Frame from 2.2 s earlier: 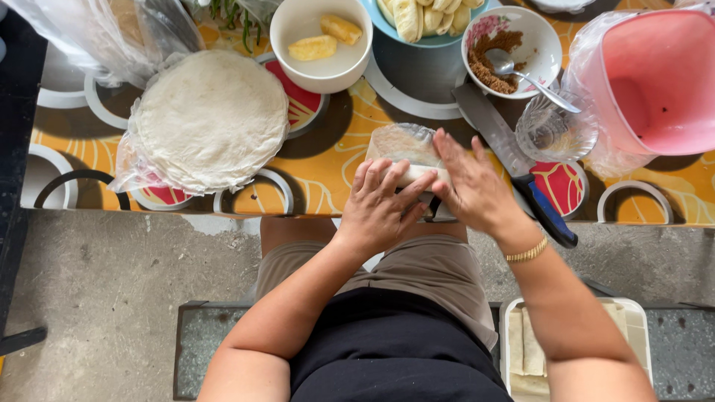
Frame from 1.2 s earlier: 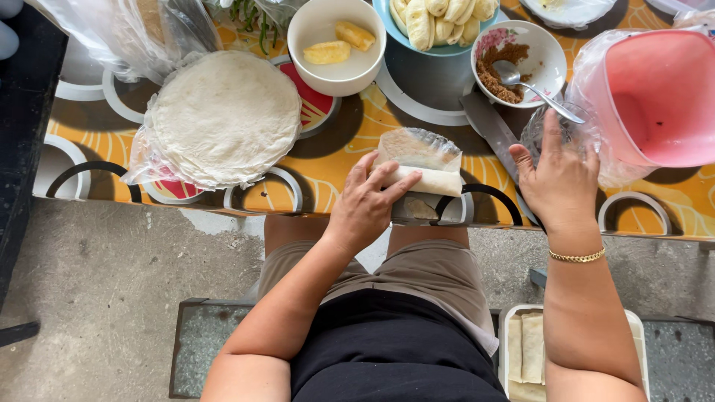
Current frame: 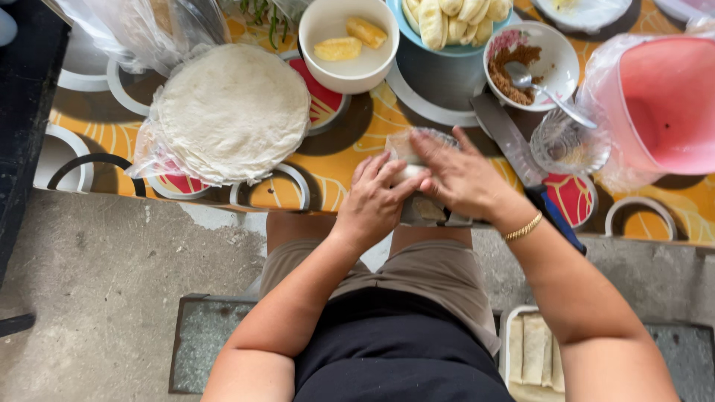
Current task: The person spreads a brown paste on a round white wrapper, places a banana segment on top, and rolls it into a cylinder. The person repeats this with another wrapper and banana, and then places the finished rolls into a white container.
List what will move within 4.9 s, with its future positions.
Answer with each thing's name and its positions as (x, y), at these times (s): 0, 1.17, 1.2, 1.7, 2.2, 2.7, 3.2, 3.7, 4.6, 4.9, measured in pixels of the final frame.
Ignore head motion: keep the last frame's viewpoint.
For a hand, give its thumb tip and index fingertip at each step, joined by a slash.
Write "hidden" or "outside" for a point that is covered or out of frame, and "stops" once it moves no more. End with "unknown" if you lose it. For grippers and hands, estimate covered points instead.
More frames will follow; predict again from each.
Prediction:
rolled white spring roll: (422, 175) (440, 177) (440, 177) (443, 188) (447, 180) (450, 175) (497, 307) outside (648, 375) hidden
left hand: (402, 194)/(429, 172) (409, 165)/(406, 158) (409, 163)/(407, 157) (408, 195)/(417, 174) (415, 165)/(427, 145) (426, 176)/(440, 153) (488, 266)/(485, 279) (508, 318)/(510, 308) (485, 317)/(495, 298) (308, 162)/(304, 145)
right hand: (423, 181)/(417, 131) (473, 168)/(470, 165) (473, 167)/(471, 165) (457, 203)/(460, 181) (468, 170)/(466, 170) (451, 179)/(450, 161) (490, 323)/(501, 298) outside (644, 377)/(646, 371) (690, 369)/(695, 361)

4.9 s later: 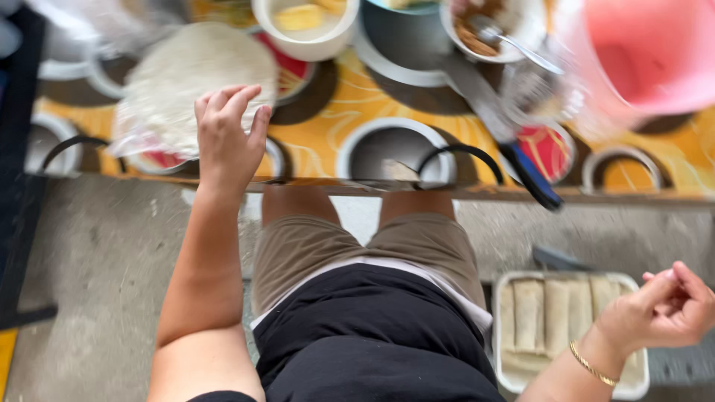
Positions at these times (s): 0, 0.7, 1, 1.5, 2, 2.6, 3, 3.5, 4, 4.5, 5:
thin torn white wrapper: hidden (238, 136) (258, 117) (264, 145) (179, 165) (314, 156) (397, 92) (389, 80) (435, 35) (390, 92) (391, 89)
thin round white wrapper: hidden hidden (278, 99) (407, 112) (378, 91) (412, 86) (561, 103) (549, 96) (562, 132) (517, 118) (490, 141)
left hand: (264, 108)/(258, 90) (227, 108)/(226, 109) (249, 134)/(216, 86) (214, 126)/(230, 117) (154, 143)/(185, 142) (299, 98)/(326, 113) (364, 44)/(361, 49) (361, 68)/(347, 13) (385, 90)/(447, 68) (387, 119)/(392, 99) (413, 123)/(414, 79)
right hand: (668, 275)/(673, 266) (273, 152)/(268, 86) (303, 80)/(287, 65) (399, 56)/(397, 50) (412, 61)/(420, 52) (462, 74)/(449, 51) (620, 128)/(638, 82) (579, 135)/(605, 94) (584, 142)/(610, 100) (548, 138)/(562, 90) (526, 141)/(533, 91)

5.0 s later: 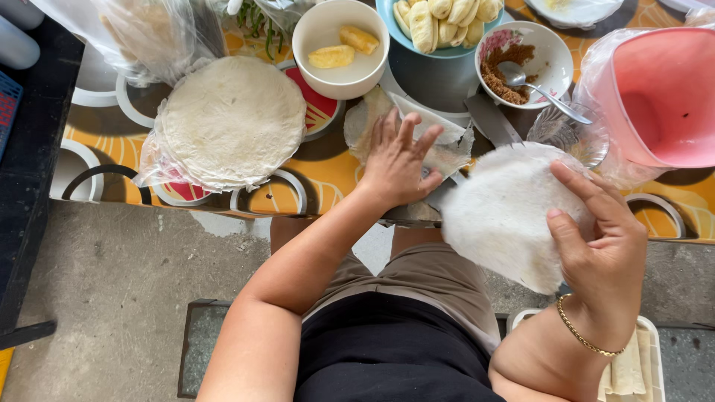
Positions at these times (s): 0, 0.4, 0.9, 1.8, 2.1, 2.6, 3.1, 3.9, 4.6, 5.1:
thin torn white wrapper: (411, 140) (407, 140) (406, 138) (404, 106) stops
thin round white wrapper: (517, 214) (539, 218) (546, 214) (493, 211) (423, 170) (413, 178) (417, 178) (413, 173) (413, 173) (404, 164)
metal spoon: (538, 90) (538, 90) (538, 90) (538, 90) (538, 90) (538, 90) (538, 90) (543, 63) (525, 83) (527, 82)
left hand: (431, 173)/(434, 131) (431, 177)/(442, 110) (433, 175)/(448, 108) (396, 150)/(403, 130) (380, 180)/(360, 127) (362, 165)/(348, 143) (378, 159)/(376, 154) (353, 152)/(348, 139) (381, 178)/(374, 160) (408, 207)/(404, 178)
right hand: (552, 215)/(561, 168) (574, 224)/(589, 176) (575, 225)/(591, 177) (499, 208)/(494, 160) (461, 155)/(461, 117) (446, 175)/(454, 149) (445, 175)/(452, 164) (556, 70)/(560, 70) (540, 88)/(534, 83) (542, 90)/(539, 85)

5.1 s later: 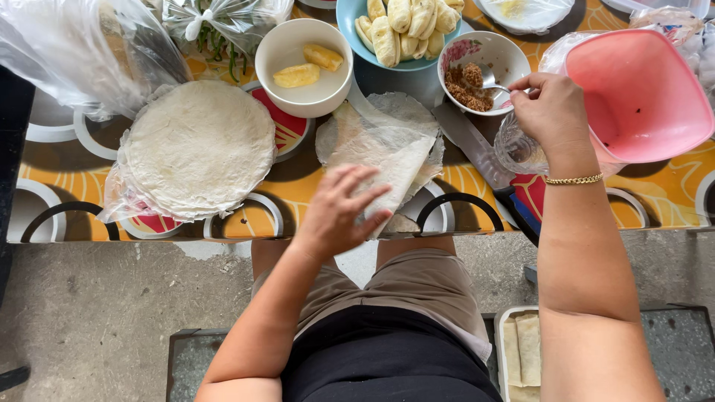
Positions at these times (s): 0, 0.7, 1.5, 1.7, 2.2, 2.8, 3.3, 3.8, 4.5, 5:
metal spoon: (499, 87) (500, 96) (516, 94) (516, 94) (409, 175) (414, 179) (517, 92) (495, 96) stops
spoonful of brown sugar paste: (473, 76) (470, 86) (493, 77) (494, 77) (377, 175) (386, 182) (390, 173) stops
left hand: (392, 215)/(386, 186) (397, 210)/(398, 186) (419, 243)/(425, 215) (414, 242)/(425, 218) (394, 244)/(407, 229) (392, 252)/(401, 235) (356, 129)/(356, 107) (438, 12)/outside (433, 16)/outside (412, 25)/outside
right hand: (514, 95)/(512, 90) (511, 101)/(508, 97) (532, 100)/(530, 96) (530, 102)/(528, 99) (429, 183)/(420, 176) (431, 189)/(427, 180) (532, 103)/(525, 90) (520, 206)/(520, 187) (536, 254)/(537, 240) (527, 252)/(531, 241)

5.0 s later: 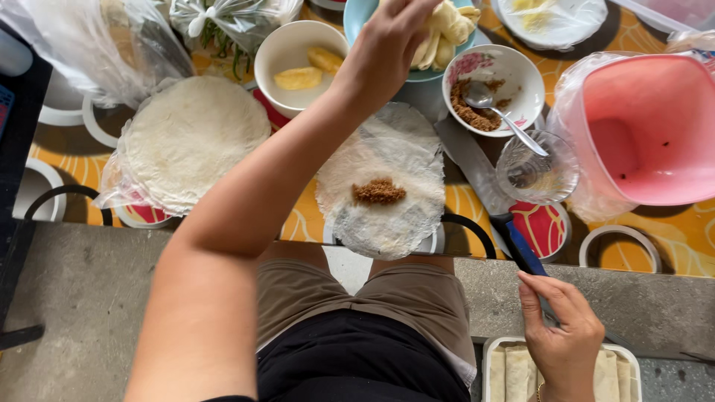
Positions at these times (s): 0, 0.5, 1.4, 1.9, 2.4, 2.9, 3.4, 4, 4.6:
kitchen knife with blue and black handle: (493, 203) (493, 203) (493, 203) (494, 202) (489, 201) (379, 123) (364, 109) (440, 146) (498, 212)
yellow banana piece: (297, 78) (297, 78) (311, 77) (314, 72) (306, 46) (312, 60) (312, 56) (313, 78) (313, 78)
left hand: (419, 34)/(429, 0) (361, 206)/(382, 185) (308, 96)/(306, 72) (311, 86)/(308, 75) (317, 38)/(313, 29) (307, 81)/(325, 42) (306, 80)/(323, 47) (307, 72)/(309, 35) (414, 207)/(439, 187)
right hand: (522, 285)/(527, 274) (534, 270)/(535, 263) (506, 250)/(521, 244) (515, 254)/(528, 234) (494, 249)/(515, 231) (420, 171)/(430, 142) (410, 154)/(415, 126) (467, 190)/(477, 168) (511, 249)/(519, 234)

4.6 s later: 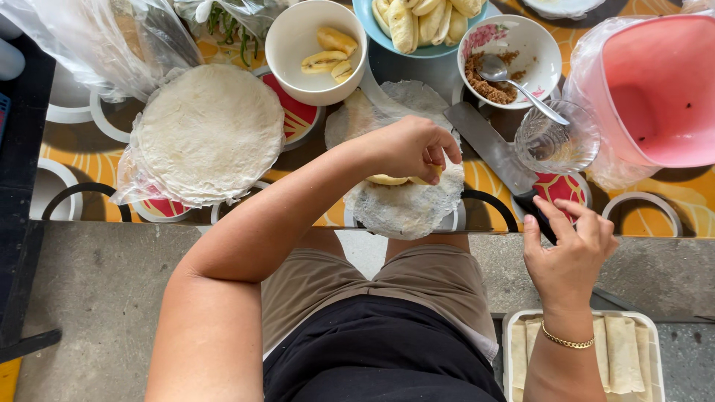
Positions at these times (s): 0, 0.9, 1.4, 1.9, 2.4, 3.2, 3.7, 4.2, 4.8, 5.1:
thin round white wrapper: (404, 188) (404, 188) (404, 174) (400, 154) (402, 164) (398, 165) (401, 164) (399, 168) (393, 152) (386, 142)
left hand: (431, 183)/(454, 161) (379, 185)/(389, 175) (367, 238)/(373, 212) (366, 159)/(366, 139) (386, 188)/(394, 159) (386, 205)/(394, 157) (389, 178)/(395, 160) (397, 198)/(398, 158) (381, 165)/(386, 147) (374, 146)/(374, 141)
right hand: (530, 219)/(538, 203) (427, 183)/(427, 173) (427, 244)/(421, 222) (421, 144)/(427, 134) (408, 184)/(403, 162) (410, 189)/(407, 171) (405, 185)/(403, 163) (410, 172)/(409, 166) (400, 164)/(392, 146) (396, 145)/(385, 136)

